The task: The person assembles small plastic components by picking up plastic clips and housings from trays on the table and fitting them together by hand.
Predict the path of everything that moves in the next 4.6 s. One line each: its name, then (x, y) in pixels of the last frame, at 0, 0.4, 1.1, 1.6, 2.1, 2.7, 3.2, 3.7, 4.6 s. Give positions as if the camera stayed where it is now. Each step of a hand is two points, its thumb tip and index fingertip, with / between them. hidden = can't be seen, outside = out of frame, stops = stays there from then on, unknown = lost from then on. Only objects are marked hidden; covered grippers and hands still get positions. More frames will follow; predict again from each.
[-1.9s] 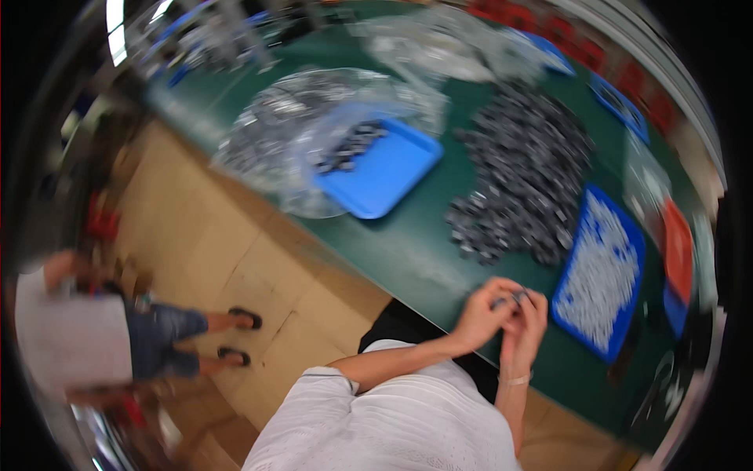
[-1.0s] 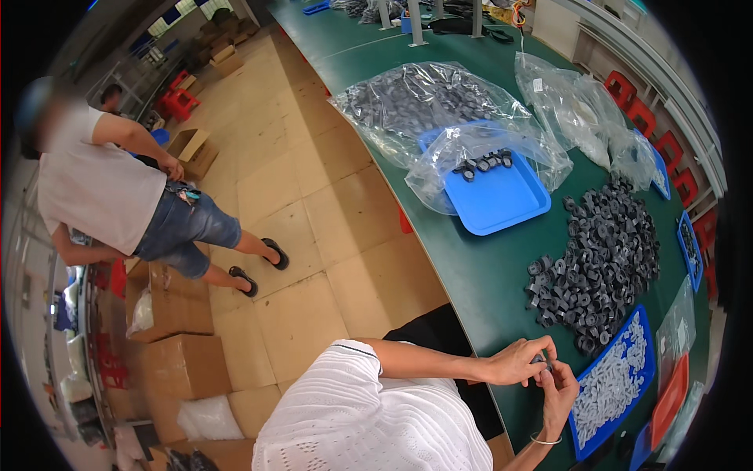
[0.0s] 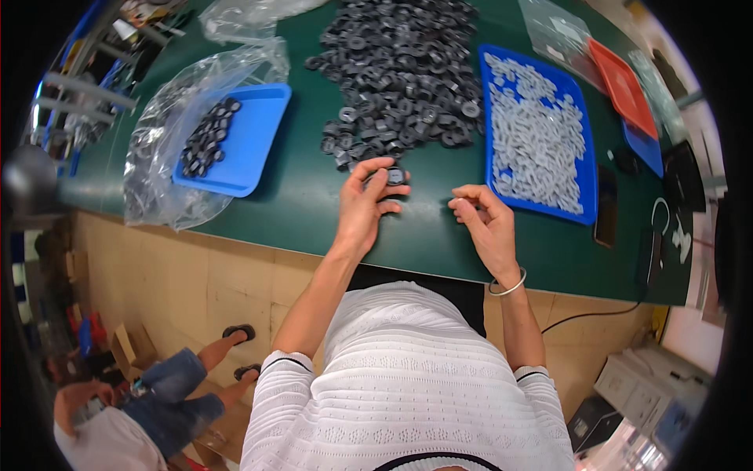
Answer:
dark grey plastic housing: (395, 177) (411, 196) (422, 289) (405, 309) (408, 319) (399, 312) (424, 314) (432, 318) (403, 304)
left hand: (383, 171)/(389, 163) (398, 188)/(405, 182) (425, 293)/(426, 280) (410, 317)/(414, 302) (408, 325)/(409, 309) (399, 324)/(397, 302) (419, 320)/(416, 315) (431, 322)/(426, 321) (399, 309)/(398, 310)
right hand: (458, 202)/(457, 194) (455, 230)/(456, 212) (429, 303)/(420, 287) (418, 326)/(400, 312) (419, 331)/(399, 318) (410, 321)/(395, 305) (431, 312)/(426, 304) (434, 324)/(431, 313) (408, 317)/(401, 303)

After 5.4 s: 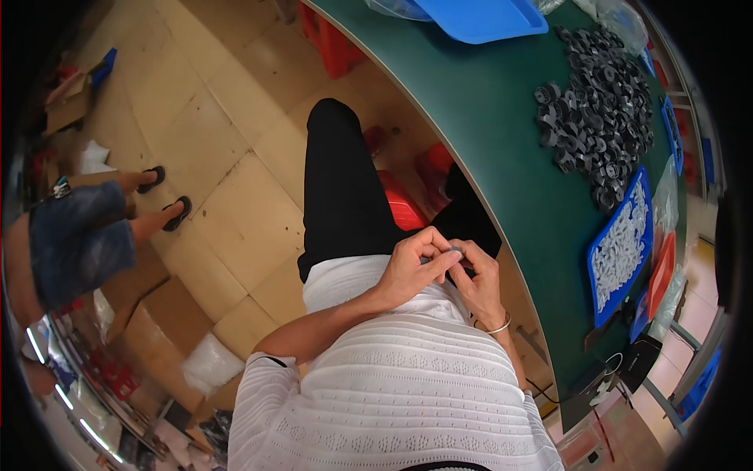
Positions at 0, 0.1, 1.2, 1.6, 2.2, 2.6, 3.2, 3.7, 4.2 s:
dark grey plastic housing: (455, 253) (456, 253) (446, 264) (424, 247) hidden hidden hidden hidden hidden
left hand: (455, 256)/(448, 257) (456, 257)/(449, 258) (441, 259)/(439, 258) (423, 234)/(431, 236) outside (546, 183)/(571, 166) (550, 194)/(571, 163) (538, 166)/(573, 149) (548, 177)/(586, 151)
right hand: (449, 263)/(447, 246) (449, 264)/(448, 248) (437, 270)/(438, 259) (455, 274)/(456, 258) (468, 237)/(471, 225) (478, 242)/(476, 239) (534, 223)/(525, 221) (555, 273)/(561, 266) (610, 262)/(616, 261)

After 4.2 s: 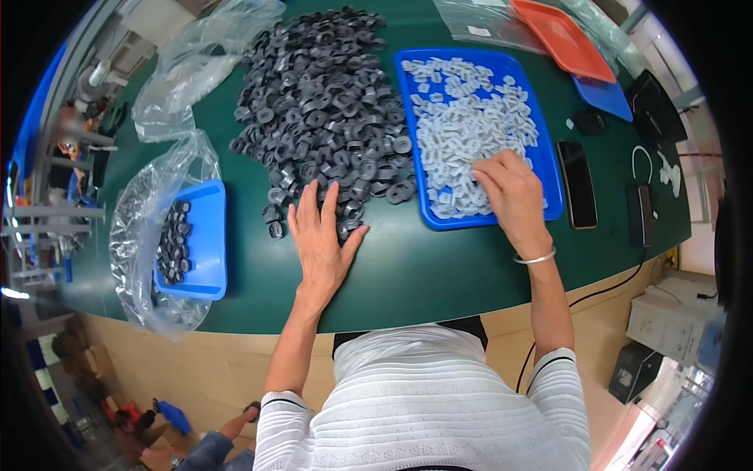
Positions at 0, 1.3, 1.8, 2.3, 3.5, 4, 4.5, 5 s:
dark grey plastic housing: hidden (349, 258) (365, 268) (368, 266) (361, 270) (367, 269) stops
small white plastic clip: hidden (380, 258) (379, 269) (371, 269) (360, 269) (367, 269) stops
left hand: (359, 229)/(333, 188) (342, 261)/(349, 241) (360, 270)/(362, 256) (361, 273)/(362, 251) (364, 276)/(357, 260) (372, 273)/(368, 258) (370, 272)/(372, 257) (369, 266)/(372, 255)
right hand: (481, 180)/(483, 171) (386, 257)/(380, 251) (387, 273)/(382, 262) (384, 270)/(384, 265) (369, 270)/(371, 260) (376, 276)/(370, 263) (379, 270)/(375, 252) (381, 272)/(372, 252)

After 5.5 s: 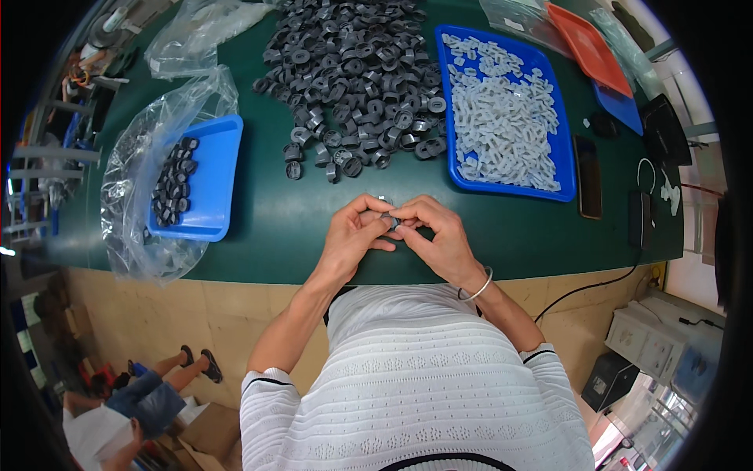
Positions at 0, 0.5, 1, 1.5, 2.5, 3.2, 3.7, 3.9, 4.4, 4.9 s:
dark grey plastic housing: (392, 221) (393, 214) (394, 218) (389, 224) (382, 237) (386, 224) (391, 228) (364, 233) (354, 233) (345, 234)
small white plastic clip: (392, 221) (393, 214) hidden hidden (382, 237) (373, 235) (365, 233) (362, 233) (353, 233) (345, 234)
dark grey plastic housing: (385, 200) (385, 200) (385, 200) (385, 200) (385, 200) (385, 200) (385, 200) (385, 200) (401, 202) (361, 207)
left hand: (388, 219)/(392, 210) (391, 226)/(390, 204) (392, 231)/(390, 210) (385, 235)/(385, 216) (379, 239)/(379, 227) (372, 216)/(380, 226) (382, 224)/(382, 230) (358, 214)/(361, 220) (404, 216)/(398, 197) (348, 201)/(357, 196)
right hand: (401, 232)/(394, 213) (398, 221)/(396, 204) (393, 219)/(391, 211) (391, 226)/(390, 220) (391, 251)/(385, 235) (393, 222)/(389, 228) (396, 235)/(399, 222) (444, 198)/(444, 188) (489, 168)/(489, 163) (417, 216)/(410, 210)

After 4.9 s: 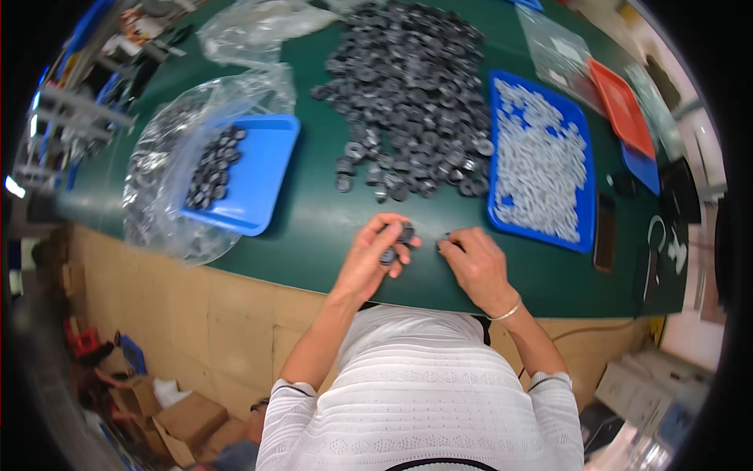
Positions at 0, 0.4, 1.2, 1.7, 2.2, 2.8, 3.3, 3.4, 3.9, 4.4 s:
dark grey plastic housing: (406, 233) (419, 240) (436, 233) (430, 240) (437, 241) (435, 242) (438, 233) (439, 231) (442, 234) (433, 223)
small white plastic clip: hidden (447, 246) (437, 253) (442, 249) (438, 243) (438, 244) (435, 234) (435, 232) hidden hidden
left hand: (396, 225)/(404, 222) (406, 229)/(415, 240) (422, 223)/(428, 215) (423, 239)/(427, 226) (426, 240)/(430, 229) (425, 242)/(427, 230) (427, 238)/(428, 225) (426, 239)/(427, 225) (437, 241)/(438, 228) (427, 224)/(425, 213)
right hand: (455, 251)/(450, 244) (457, 253)/(459, 239) (439, 259)/(435, 248) (446, 253)/(443, 243) (446, 248)/(448, 241) (447, 249)/(452, 245) (443, 239)/(449, 236) (441, 236)/(447, 228) (443, 236)/(444, 228) (441, 235)/(437, 215)

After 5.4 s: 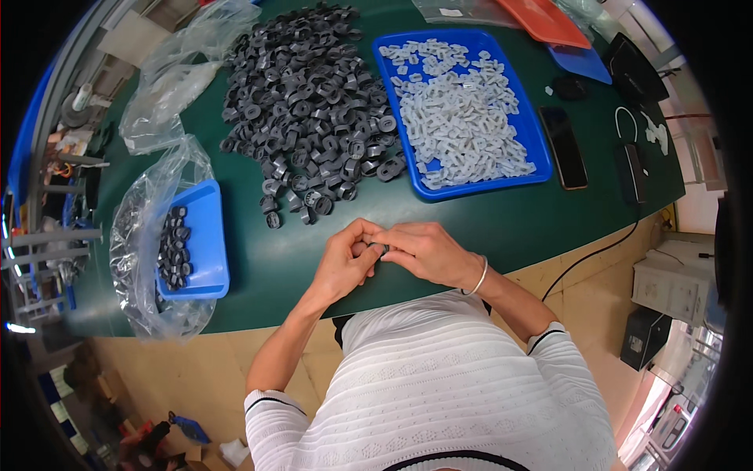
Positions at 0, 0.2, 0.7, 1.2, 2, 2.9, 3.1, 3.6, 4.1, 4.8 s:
dark grey plastic housing: hidden hidden hidden hidden (301, 213) (374, 220) (374, 220) hidden hidden hidden
left hand: (384, 247)/(386, 237) (381, 244)/(382, 237) (369, 232)/(376, 243) (253, 235)/(253, 240) (301, 220)/(291, 207) (365, 192)/(368, 181) (371, 194)/(374, 181) (394, 225)/(403, 222) (372, 211)/(383, 201) (377, 214)/(379, 209)
right hand: (388, 258)/(375, 238) (391, 250)/(383, 236) (383, 241)/(381, 231) (395, 236)/(389, 212) (437, 171)/(431, 161) (441, 218)/(443, 211) (443, 214)/(445, 208) (430, 215)/(433, 208) (417, 204)/(421, 198) (385, 187)/(388, 179)

